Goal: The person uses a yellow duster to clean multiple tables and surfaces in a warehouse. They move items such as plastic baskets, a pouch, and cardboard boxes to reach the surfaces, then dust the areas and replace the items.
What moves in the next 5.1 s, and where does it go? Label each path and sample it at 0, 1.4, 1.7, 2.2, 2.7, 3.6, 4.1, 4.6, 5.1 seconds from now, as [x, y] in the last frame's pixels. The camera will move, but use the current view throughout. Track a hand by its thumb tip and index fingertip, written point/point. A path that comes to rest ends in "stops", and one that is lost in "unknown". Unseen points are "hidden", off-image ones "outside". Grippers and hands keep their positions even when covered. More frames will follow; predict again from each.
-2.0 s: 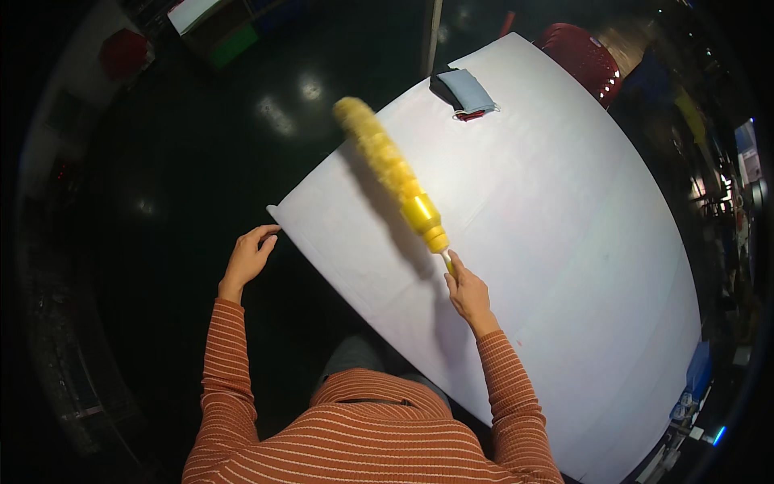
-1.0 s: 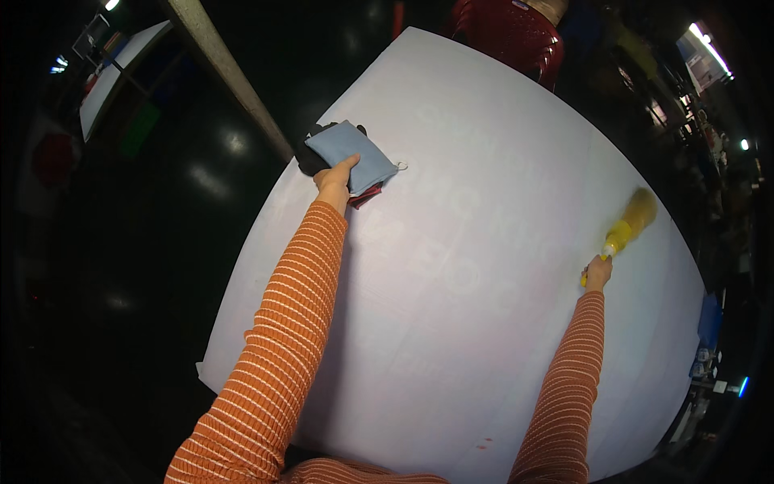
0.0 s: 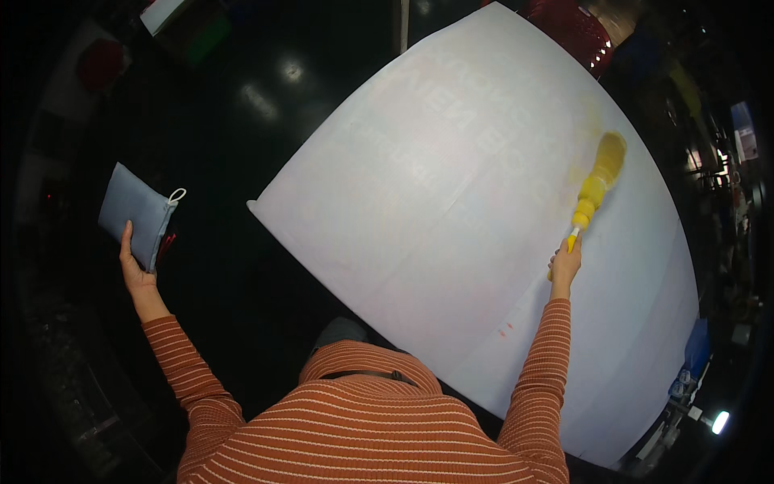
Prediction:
yellow duster: [593, 194] [584, 68] [650, 196] [317, 241] [508, 219] [484, 391] [459, 469] [214, 254] [357, 337]
blue pouch with black gloves: [137, 215] [171, 166] [172, 190] [170, 171] [219, 151] [418, 63] [406, 56] stops
left hand: [128, 222]/[136, 216] [154, 187]/[162, 188] [160, 202]/[169, 204] [161, 188]/[170, 185] [204, 161]/[216, 154] [410, 64]/[411, 50] [389, 68]/[382, 51] [226, 150]/[229, 136] [167, 235]/[170, 234]
right hand: [556, 246]/[569, 235] [596, 118]/[600, 111] [631, 206]/[633, 208] [406, 317]/[396, 294] [478, 317]/[491, 306] [399, 465]/[399, 463] [402, 445]/[407, 447] [242, 320]/[248, 304] [296, 366]/[305, 370]

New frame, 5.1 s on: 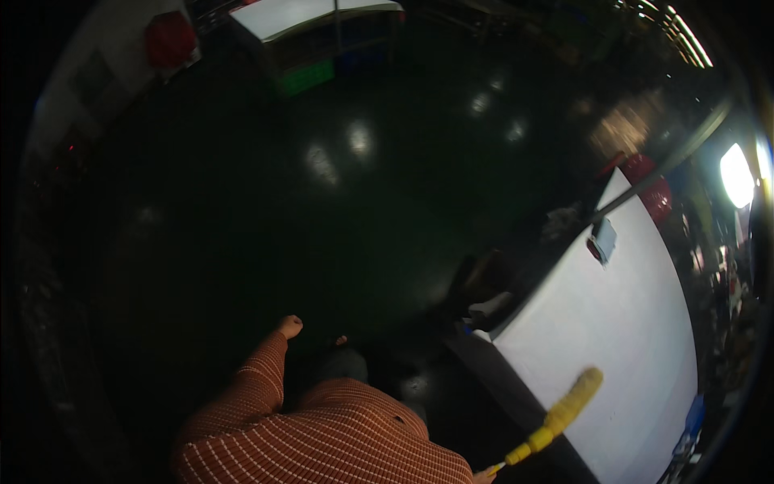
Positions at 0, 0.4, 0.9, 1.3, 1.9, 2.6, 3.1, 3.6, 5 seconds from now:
yellow duster: [556, 422] [506, 318] [344, 41] [241, 63] [296, 23] [277, 23] [253, 15] [324, 4] outside
left hand: [298, 325]/[295, 322] [273, 252]/[271, 252] [234, 210]/[236, 214] [218, 144]/[217, 151] [196, 133]/[195, 135] [216, 29]/[218, 29] [243, 14]/[245, 15] [264, 14]/[266, 15] [281, 15]/[286, 14]
right hand: [496, 457]/[493, 460] [512, 314]/[508, 310] [298, 103]/[300, 103] [262, 74]/[265, 75] [287, 31]/[286, 35] [260, 36]/[267, 35] [253, 22]/[257, 22] [306, 14]/[311, 15] outside

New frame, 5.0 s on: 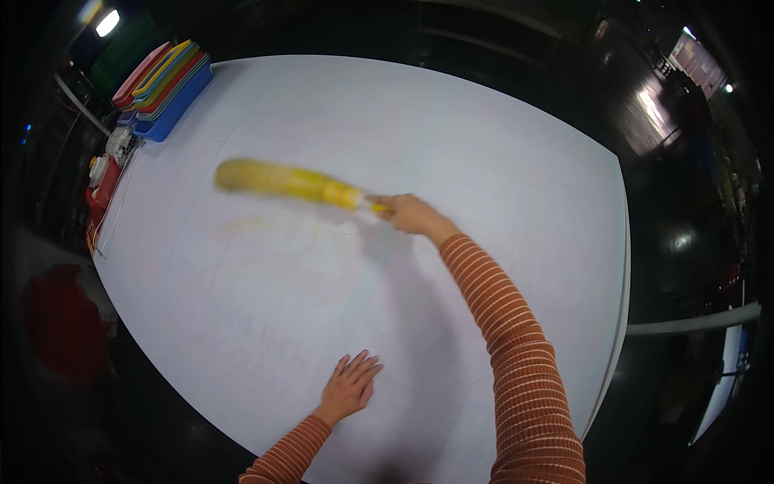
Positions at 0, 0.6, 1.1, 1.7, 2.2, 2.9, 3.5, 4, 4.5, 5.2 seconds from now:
yellow duster: [305, 185] [339, 119] [241, 357] [282, 427] [589, 292] outside [121, 364] [174, 235] [129, 230] [123, 228]
bent metal wire frame: [117, 206] [117, 206] [117, 206] [117, 206] [117, 206] [117, 206] [117, 206] [117, 206] [117, 206] [55, 240]
left hand: [370, 383]/[380, 367] [378, 386]/[386, 368] [391, 453]/[402, 441] [241, 471]/[245, 466] outside [156, 441]/[160, 440] [132, 415]/[134, 411] [157, 426]/[159, 425] [99, 258]/[98, 254] [50, 272]/[54, 272]
right hand: [380, 212]/[370, 200] [364, 181]/[369, 163] [342, 374]/[327, 358] [366, 466]/[355, 449] [558, 345]/[564, 330] outside [165, 405]/[159, 387] [186, 305]/[191, 289] [130, 314]/[133, 303] [127, 263]/[130, 250]

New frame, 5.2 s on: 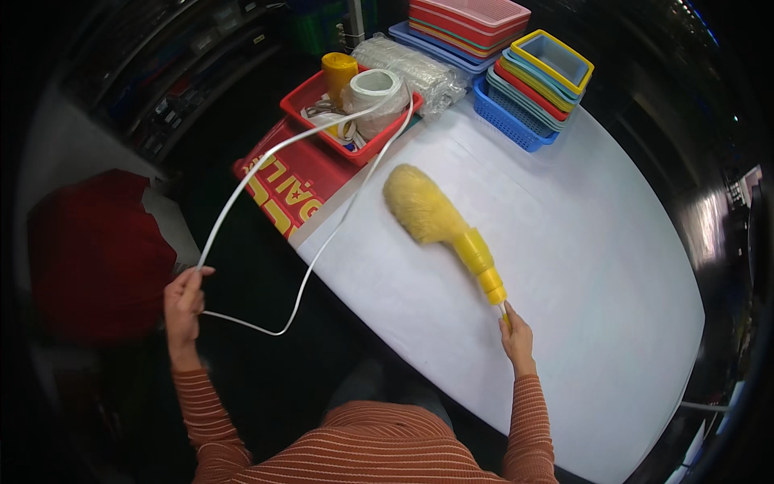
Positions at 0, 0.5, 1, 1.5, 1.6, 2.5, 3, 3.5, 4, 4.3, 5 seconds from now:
yellow duster: [460, 240] [326, 326] [459, 266] [493, 283] [537, 257] [591, 146] [615, 416] [629, 415] [586, 275] [452, 173] [314, 170]
bent metal wire frame: [296, 212] [144, 317] [134, 314] [355, 157] [384, 152] [405, 207] [425, 208] [415, 207] stops
red basket with tape rolls and supplies: [351, 109] [351, 109] [351, 109] [351, 109] [351, 109] [351, 109] [351, 109] [351, 109] [345, 121] [281, 157] [168, 244]
left hand: [200, 271]/[213, 270] [117, 400]/[118, 381] [112, 397]/[110, 374] [188, 285]/[202, 264] [215, 272]/[233, 260] [290, 286]/[305, 289] [333, 232]/[345, 237] [332, 150]/[327, 159] [329, 154]/[334, 150] [256, 210]/[263, 198] [178, 296]/[180, 290]
right hand: [504, 316]/[510, 298] [415, 371]/[407, 352] [476, 354]/[482, 337] [558, 339]/[557, 324] [588, 316]/[588, 302] [606, 191]/[608, 187] [600, 385]/[597, 386] [577, 421]/[576, 421] [487, 362]/[500, 358] [446, 284]/[459, 270] [357, 228]/[364, 216]

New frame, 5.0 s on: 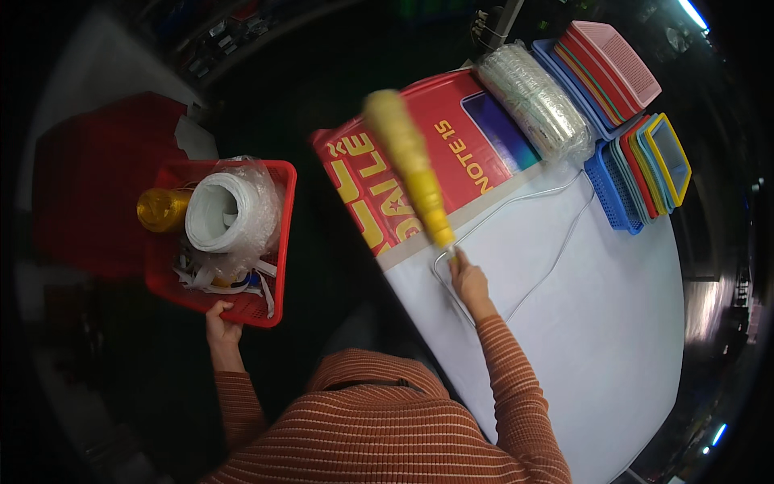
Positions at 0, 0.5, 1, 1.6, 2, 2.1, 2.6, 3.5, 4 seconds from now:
yellow duster: [417, 179] [486, 212] [499, 169] [469, 323] [503, 426] [501, 443] outside outside outside
red basket with tape rolls and supplies: [220, 240] [237, 226] [265, 195] [454, 132] [459, 111] [471, 114] [487, 122] stops
left hand: [228, 301]/[228, 291] [230, 295]/[231, 285] [238, 271]/[242, 254] [427, 166]/[427, 158] [449, 146]/[432, 138] [485, 183]/[452, 148] outside outside outside
right hand: [453, 264]/[460, 249] [496, 304]/[503, 291] [496, 258]/[505, 247] [464, 450]/[475, 442] outside outside outside outside outside

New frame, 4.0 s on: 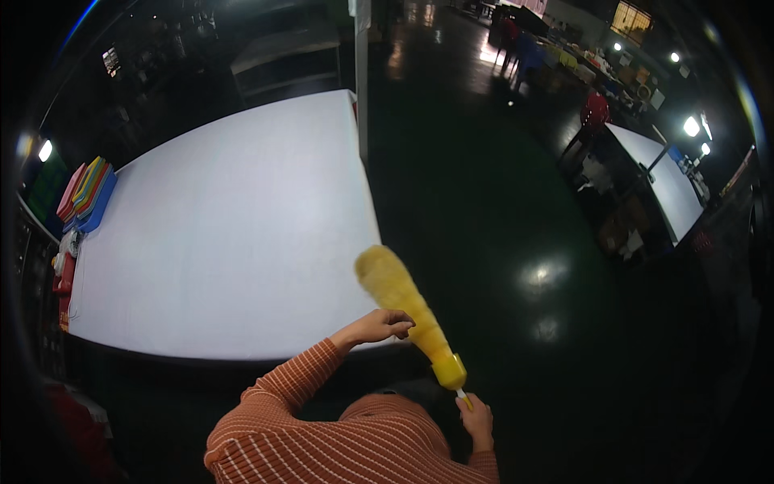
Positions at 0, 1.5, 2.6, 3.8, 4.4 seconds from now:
yellow duster: [423, 329] [342, 61] [244, 89] [229, 83] [187, 130]
basket stack with yellow rim and blue base: [93, 194] [93, 194] [93, 194] [164, 136] [277, 156]
left hand: [412, 322]/[414, 323] [369, 68]/[371, 75] [264, 84]/[273, 82] [187, 144]/[188, 153] [312, 140]/[308, 145]
right hand: [463, 398]/[466, 398] [372, 76]/[366, 70] [291, 75]/[292, 80] [263, 82]/[266, 81] [210, 116]/[203, 123]

